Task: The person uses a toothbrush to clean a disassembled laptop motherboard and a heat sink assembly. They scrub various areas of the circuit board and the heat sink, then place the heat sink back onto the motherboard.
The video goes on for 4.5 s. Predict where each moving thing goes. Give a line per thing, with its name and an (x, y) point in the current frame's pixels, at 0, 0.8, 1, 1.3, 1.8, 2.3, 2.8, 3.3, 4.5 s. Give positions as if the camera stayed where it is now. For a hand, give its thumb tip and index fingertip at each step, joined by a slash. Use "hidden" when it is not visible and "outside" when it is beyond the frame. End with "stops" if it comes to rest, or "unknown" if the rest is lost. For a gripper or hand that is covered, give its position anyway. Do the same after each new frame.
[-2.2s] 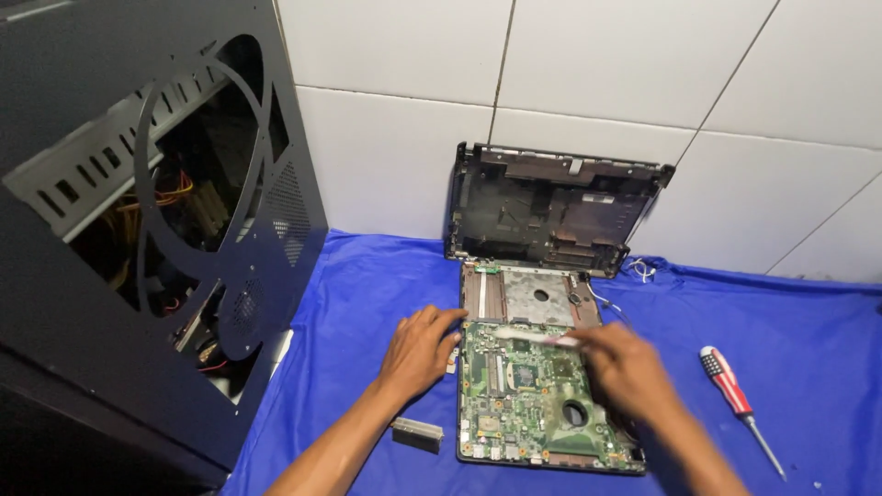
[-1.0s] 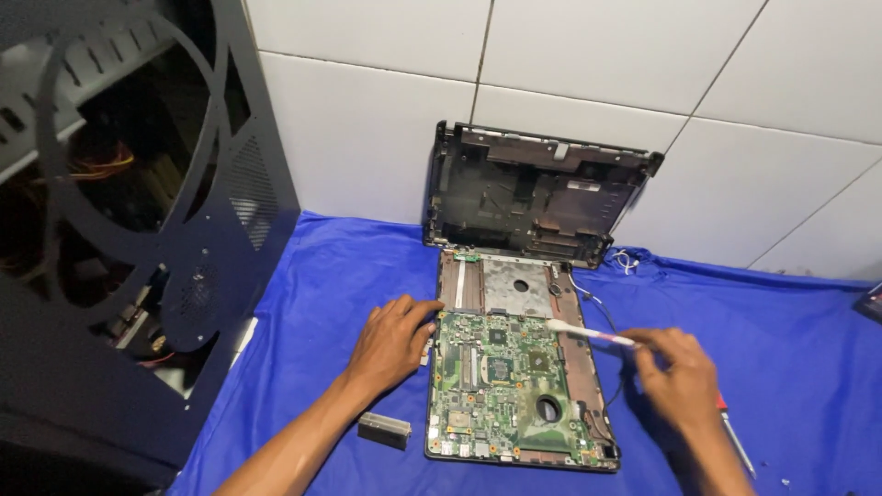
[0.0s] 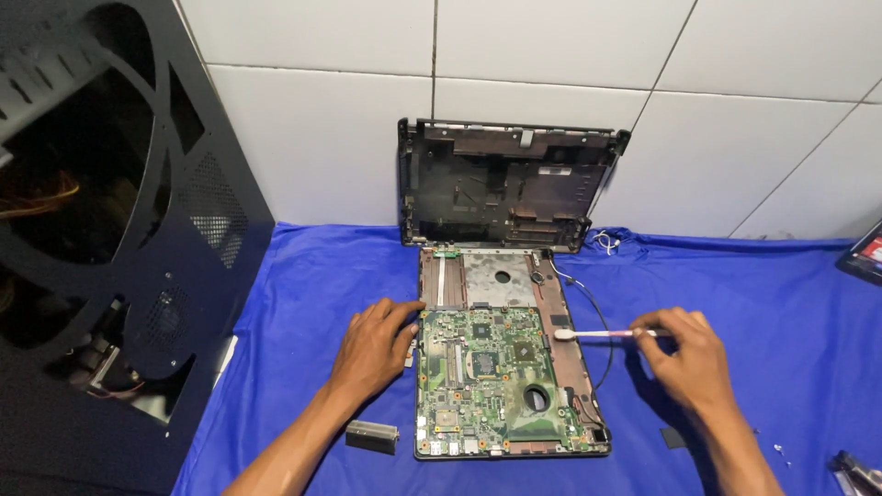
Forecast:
white and pink toothbrush: (609, 333) (561, 348) (525, 365) (519, 346) (513, 352) (536, 343) (542, 320) (545, 332) (529, 385)
right hand: (640, 335)/(634, 333) (590, 346)/(589, 344) (553, 363)/(550, 361) (555, 352)/(551, 345) (547, 358)/(539, 353) (566, 348)/(565, 345) (575, 342)/(562, 323) (578, 346)/(562, 331) (552, 378)/(554, 377)

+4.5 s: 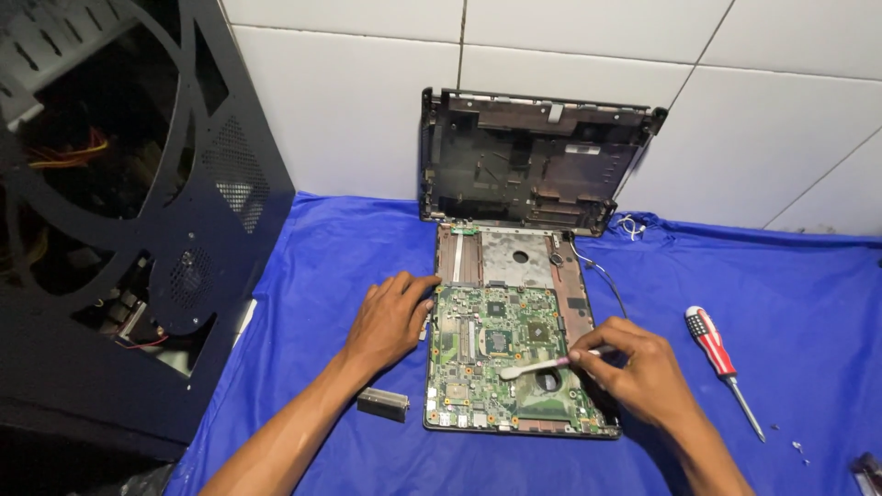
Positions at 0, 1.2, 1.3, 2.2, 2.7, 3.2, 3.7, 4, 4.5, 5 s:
white and pink toothbrush: (550, 364) (512, 396) (524, 390) (492, 407) (502, 387) (477, 410) (501, 365) (544, 330) (548, 334) (558, 325)
heat sink assembly with copper pipe: (382, 402) (382, 402) (382, 402) (382, 402) (382, 402) (382, 402) (382, 402) (357, 379) (370, 398) (440, 311)
left hand: (430, 303)/(437, 279) (428, 303)/(437, 279) (428, 303)/(437, 279) (428, 302)/(435, 277) (428, 301)/(434, 276) (428, 301)/(435, 277) (419, 292)/(422, 270) (382, 326)/(375, 305) (382, 357)/(367, 334) (384, 254)/(367, 247)
right hand: (574, 358)/(576, 357) (531, 381)/(545, 384) (540, 377)/(558, 379) (509, 399)/(532, 397) (522, 374)/(546, 368) (492, 401)/(515, 390) (522, 357)/(541, 356) (575, 325)/(586, 333) (574, 327)/(580, 331) (590, 319)/(574, 330)

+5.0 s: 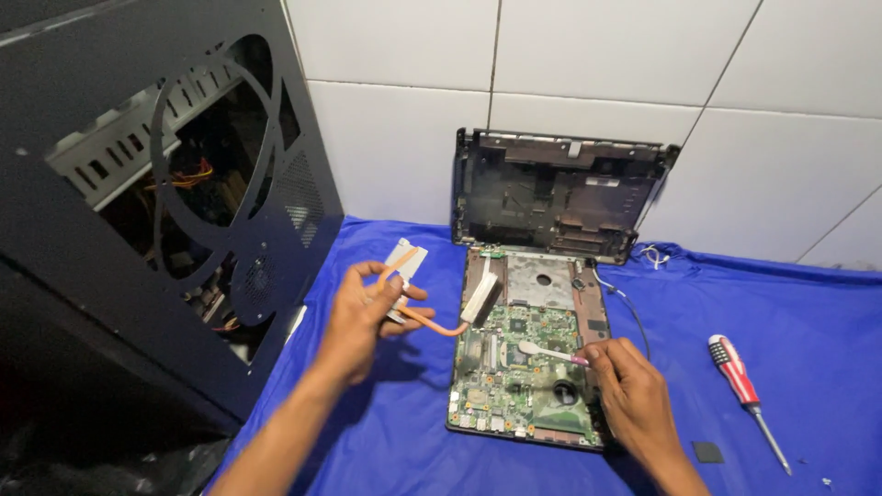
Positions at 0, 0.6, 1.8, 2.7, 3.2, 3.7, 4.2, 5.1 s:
white and pink toothbrush: (562, 355) (558, 356) (563, 341) (569, 352) (584, 343) (565, 355) (559, 360) (513, 362)
heat sink assembly with copper pipe: (427, 322) (459, 359) (452, 361) (451, 356) (445, 345) (452, 348) (452, 352) (466, 355)
left hand: (400, 280)/(388, 273) (436, 338)/(431, 329) (432, 342)/(424, 332) (427, 341)/(427, 336) (409, 337)/(407, 329) (421, 344)/(424, 331) (425, 346)/(428, 332) (444, 360)/(445, 342)
right hand: (593, 351)/(578, 361) (578, 363)/(576, 363) (593, 353)/(594, 348) (594, 360)/(592, 369) (613, 357)/(604, 359) (588, 367)/(588, 377) (577, 371)/(576, 374) (552, 380)/(546, 366)

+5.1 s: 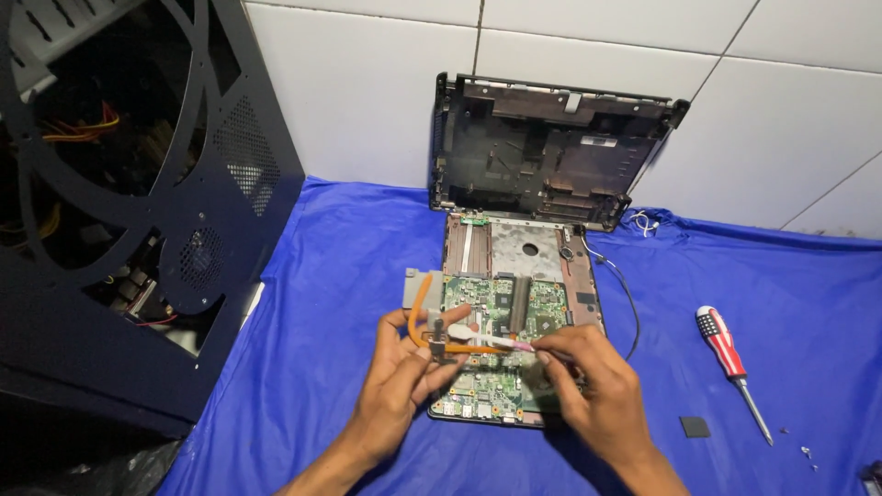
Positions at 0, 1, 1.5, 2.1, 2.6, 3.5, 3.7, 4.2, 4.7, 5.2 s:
white and pink toothbrush: (502, 342) (500, 343) (537, 342) (550, 320) (545, 336) (538, 345) (536, 346) (545, 338) (556, 325) (552, 320)
heat sink assembly with copper pipe: (458, 347) (481, 379) (433, 332) (431, 345) (442, 352) (435, 348) stops
left hand: (427, 343)/(427, 321) (458, 362)/(469, 337) (397, 327)/(397, 299) (393, 328)/(396, 301) (408, 336)/(414, 309) (396, 325)/(404, 301) (402, 321)/(410, 305) (392, 321)/(394, 301) (388, 321)/(393, 298) (397, 329)/(403, 307)
right hand: (544, 360)/(538, 345) (545, 362)/(540, 344) (576, 352)/(572, 343) (587, 342)/(575, 329) (575, 351)/(563, 337) (572, 352)/(558, 345) (572, 353)/(558, 344) (586, 342)/(570, 335) (595, 333)/(583, 323) (591, 332)/(577, 324)

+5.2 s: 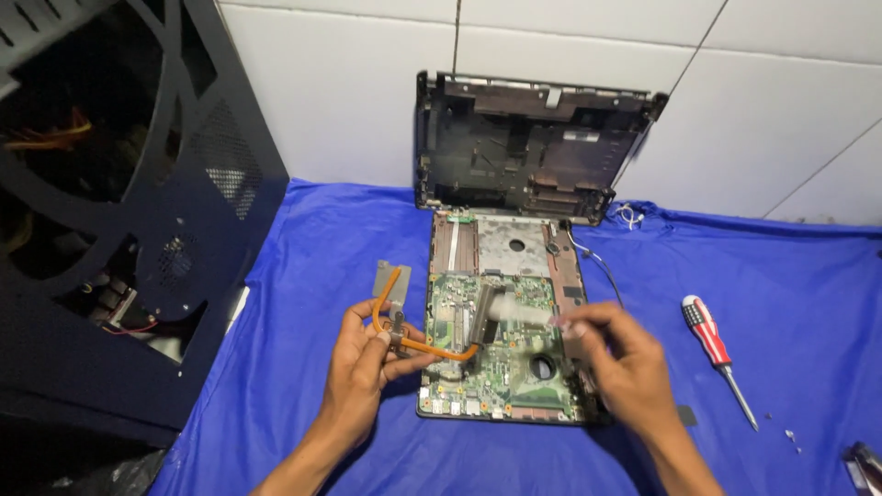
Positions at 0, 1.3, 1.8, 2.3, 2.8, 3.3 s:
white and pink toothbrush: (540, 317) (521, 327) (459, 348) (492, 323) (550, 303) (493, 339)
heat sink assembly with copper pipe: (423, 347) (415, 338) (454, 357) (460, 371) (446, 387) (455, 356)
left hand: (385, 331)/(391, 309) (375, 326)/(377, 299) (422, 346)/(425, 316) (434, 354)/(440, 329) (421, 355)/(439, 325) (480, 396)/(485, 365)
right hand: (579, 327)/(565, 320) (564, 338)/(550, 330) (501, 361)/(497, 344) (533, 338)/(526, 325) (558, 335)/(561, 307) (502, 362)/(502, 366)

